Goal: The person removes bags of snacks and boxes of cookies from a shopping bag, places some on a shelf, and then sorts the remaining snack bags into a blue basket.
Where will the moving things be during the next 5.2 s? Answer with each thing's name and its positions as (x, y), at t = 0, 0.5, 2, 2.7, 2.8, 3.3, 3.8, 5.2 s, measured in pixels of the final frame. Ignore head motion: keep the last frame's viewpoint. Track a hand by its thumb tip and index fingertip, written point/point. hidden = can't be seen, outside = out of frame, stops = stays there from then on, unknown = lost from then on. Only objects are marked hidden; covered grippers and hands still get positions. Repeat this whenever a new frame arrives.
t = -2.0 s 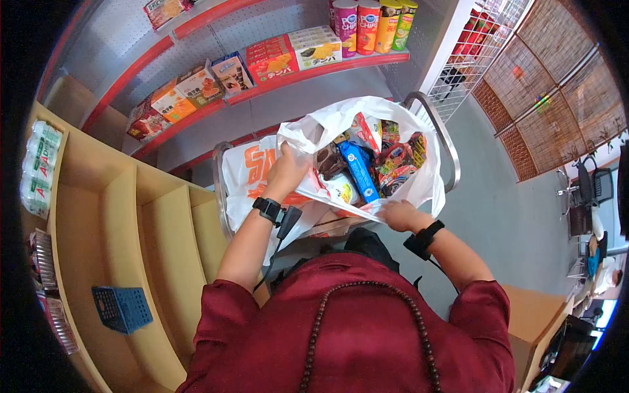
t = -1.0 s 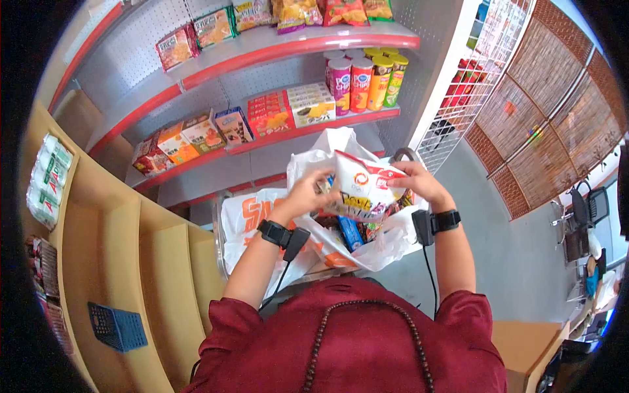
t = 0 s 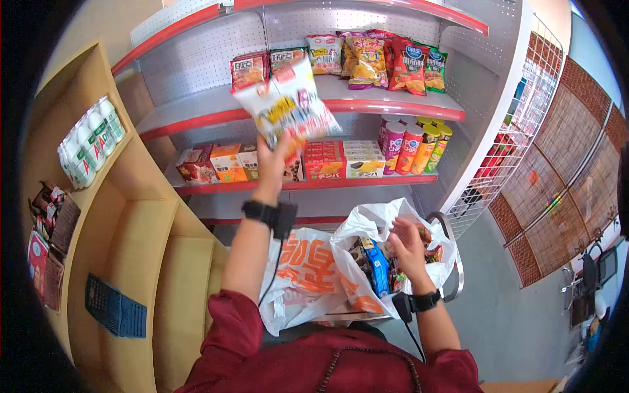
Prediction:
white snack bag with red trim: (287, 104) (320, 57) hidden hidden hidden hidden hidden (319, 75)
blue cookie pack: (376, 266) (376, 266) (376, 266) (375, 263) (380, 262) (393, 242) (352, 228) (315, 240)
blue cookie pack: hidden hidden hidden hidden hidden hidden (383, 257) (411, 260)
left hand: (287, 133)/(278, 123) (313, 72)/(301, 63) (365, 242)/(371, 216) (341, 282)/(342, 251) (345, 274)/(338, 248) (366, 260)/(364, 248) (353, 253)/(349, 245) (319, 257)/(318, 250)
right hand: (389, 238)/(396, 221) (435, 229)/(435, 222) (424, 253)/(421, 236) (377, 277)/(387, 264) (384, 273)/(394, 259) (415, 240)/(416, 237) (394, 231)/(385, 238) (449, 257)/(444, 250)

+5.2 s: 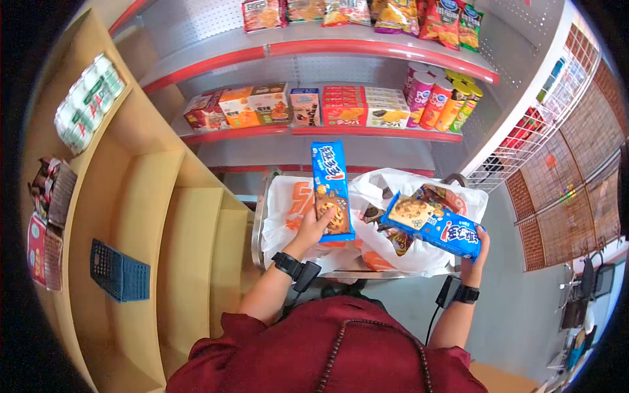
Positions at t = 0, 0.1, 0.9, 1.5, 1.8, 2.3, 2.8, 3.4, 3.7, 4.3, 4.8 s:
blue cookie pack: (332, 192) (341, 201) (317, 214) (300, 210) (308, 212) (316, 220) (316, 197) (296, 230) (301, 237) (299, 223) (299, 223)
blue cookie pack: (432, 225) (401, 210) (360, 212) (373, 236) (368, 203) (335, 221) (359, 226) (313, 229) (314, 217) stops
brown cookie packs: (375, 219) (375, 219) (375, 219) (375, 219) (375, 219) (375, 219) (375, 219) (375, 219) (375, 219) (375, 219) (387, 223)
left hand: (335, 211)/(334, 203) (340, 222)/(338, 211) (324, 238)/(319, 223) (295, 231)/(294, 224) (298, 232)/(298, 225) (316, 239)/(319, 219) (321, 228)/(308, 206) (298, 240)/(305, 240) (302, 245)/(300, 248) (379, 184)/(368, 160) (372, 198)/(364, 171)
right hand: (473, 229)/(467, 221) (442, 232)/(434, 223) (393, 243)/(390, 230) (404, 211)/(411, 189) (390, 174)/(394, 167) (332, 168)/(353, 161) (359, 191)/(356, 203) (340, 240)/(344, 231) (373, 263)/(375, 246) (377, 263)/(376, 254) (398, 224)/(399, 215)

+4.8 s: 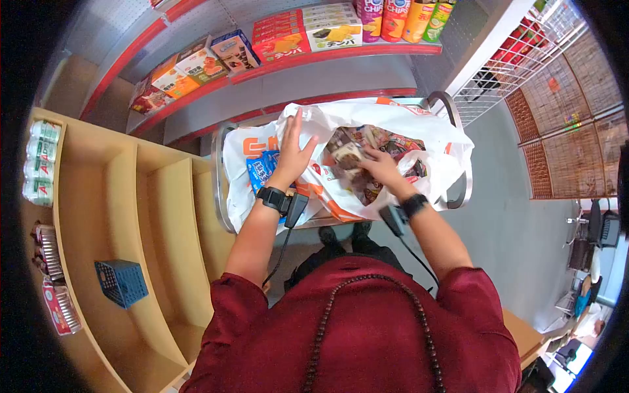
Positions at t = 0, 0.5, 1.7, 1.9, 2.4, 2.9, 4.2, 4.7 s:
white plastic shopping bag of snacks: (378, 157) (403, 151) (369, 168) (376, 166) (379, 159) (379, 158) (397, 158) (397, 158)
brown cookie packs: (350, 162) (360, 170) (271, 201) (293, 186) (299, 186) (298, 184) (217, 151) (210, 145)
left hand: (316, 139)/(299, 109) (292, 135)/(327, 139) (266, 190)/(271, 184) (293, 178)/(292, 174) (302, 189)/(273, 166) (304, 197)/(284, 165) (196, 158)/(215, 142) (178, 163)/(173, 140)
right hand: (361, 163)/(364, 150) (404, 201)/(392, 171) (347, 215)/(349, 210) (364, 214)/(366, 209) (374, 197)/(375, 193) (377, 168)/(377, 164) (233, 175)/(248, 141) (236, 156)/(245, 124)

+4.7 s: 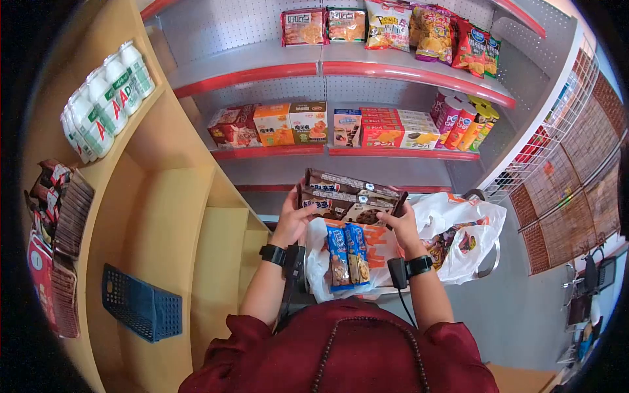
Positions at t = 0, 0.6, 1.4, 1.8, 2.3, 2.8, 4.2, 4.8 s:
brown cookie packs: (351, 199) (360, 231) (371, 236) (379, 221) (301, 98) (235, 44) hidden hidden
left hand: (314, 205)/(308, 182) (333, 234)/(322, 217) (343, 236)/(336, 229) (356, 234)/(344, 185) (296, 116)/(288, 81) (239, 48)/(240, 32) (265, 52)/(258, 47) (342, 247)/(333, 252)
right hand: (379, 214)/(387, 191) (390, 247)/(395, 220) (399, 250)/(400, 223) (397, 237)/(404, 209) (383, 205)/(391, 174) (375, 207)/(383, 190) (375, 231)/(381, 227) (350, 261)/(362, 260)

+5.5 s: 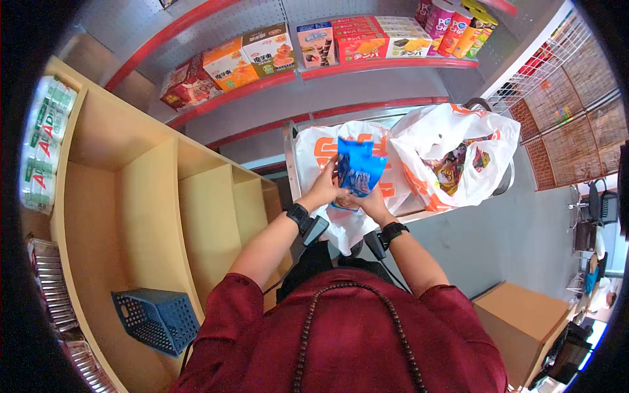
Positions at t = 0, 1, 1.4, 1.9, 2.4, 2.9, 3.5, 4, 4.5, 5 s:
blue cookie pack: (354, 165) (306, 171) (313, 151) (326, 136) outside (117, 33) (136, 20) (143, 16) hidden hidden
blue cookie pack: (363, 177) (314, 172) (315, 167) (322, 159) outside (117, 37) (132, 26) (140, 22) stops
left hand: (351, 192)/(338, 158) (308, 178)/(306, 148) (324, 183)/(340, 149) (328, 161)/(343, 134) (154, 1)/outside (119, 30)/(114, 29) (134, 23)/(131, 20) (141, 32)/(138, 29) outside (372, 159)/(375, 154)
right hand: (346, 196)/(354, 176) (336, 207)/(338, 167) (340, 193)/(353, 158) (365, 177)/(360, 144) (380, 145)/(389, 117) (367, 131)/(373, 104) (329, 117)/(333, 93) (324, 114)/(330, 90) (371, 131)/(374, 105) (455, 188)/(455, 177)

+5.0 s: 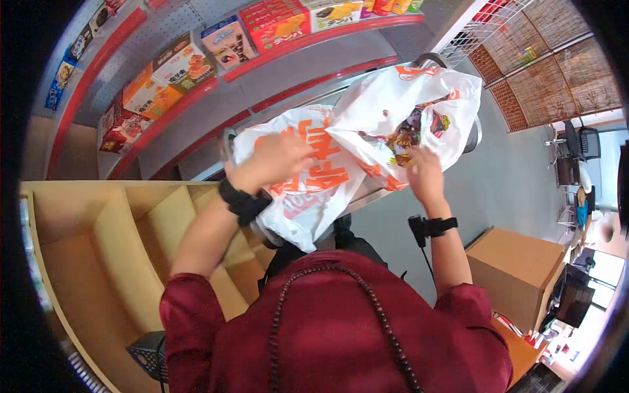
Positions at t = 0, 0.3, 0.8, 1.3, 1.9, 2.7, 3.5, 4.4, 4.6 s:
white snack bag with red trim: hidden hidden hidden (389, 169) (369, 156) (392, 100) (293, 195) hidden outside
left hand: (305, 161)/(309, 154) (383, 172)/(383, 167) (382, 175)/(376, 135) (380, 194)/(376, 176) (354, 163)/(354, 148) (377, 110)/(350, 73) (246, 253)/(230, 201) unknown
right hand: (412, 165)/(411, 153) (404, 167)/(404, 163) (451, 169)/(455, 165) (412, 179)/(411, 156) (386, 172)/(387, 147) (406, 127)/(418, 85) (368, 124)/(347, 129) (461, 97)/(445, 99) (456, 83)/(442, 87)

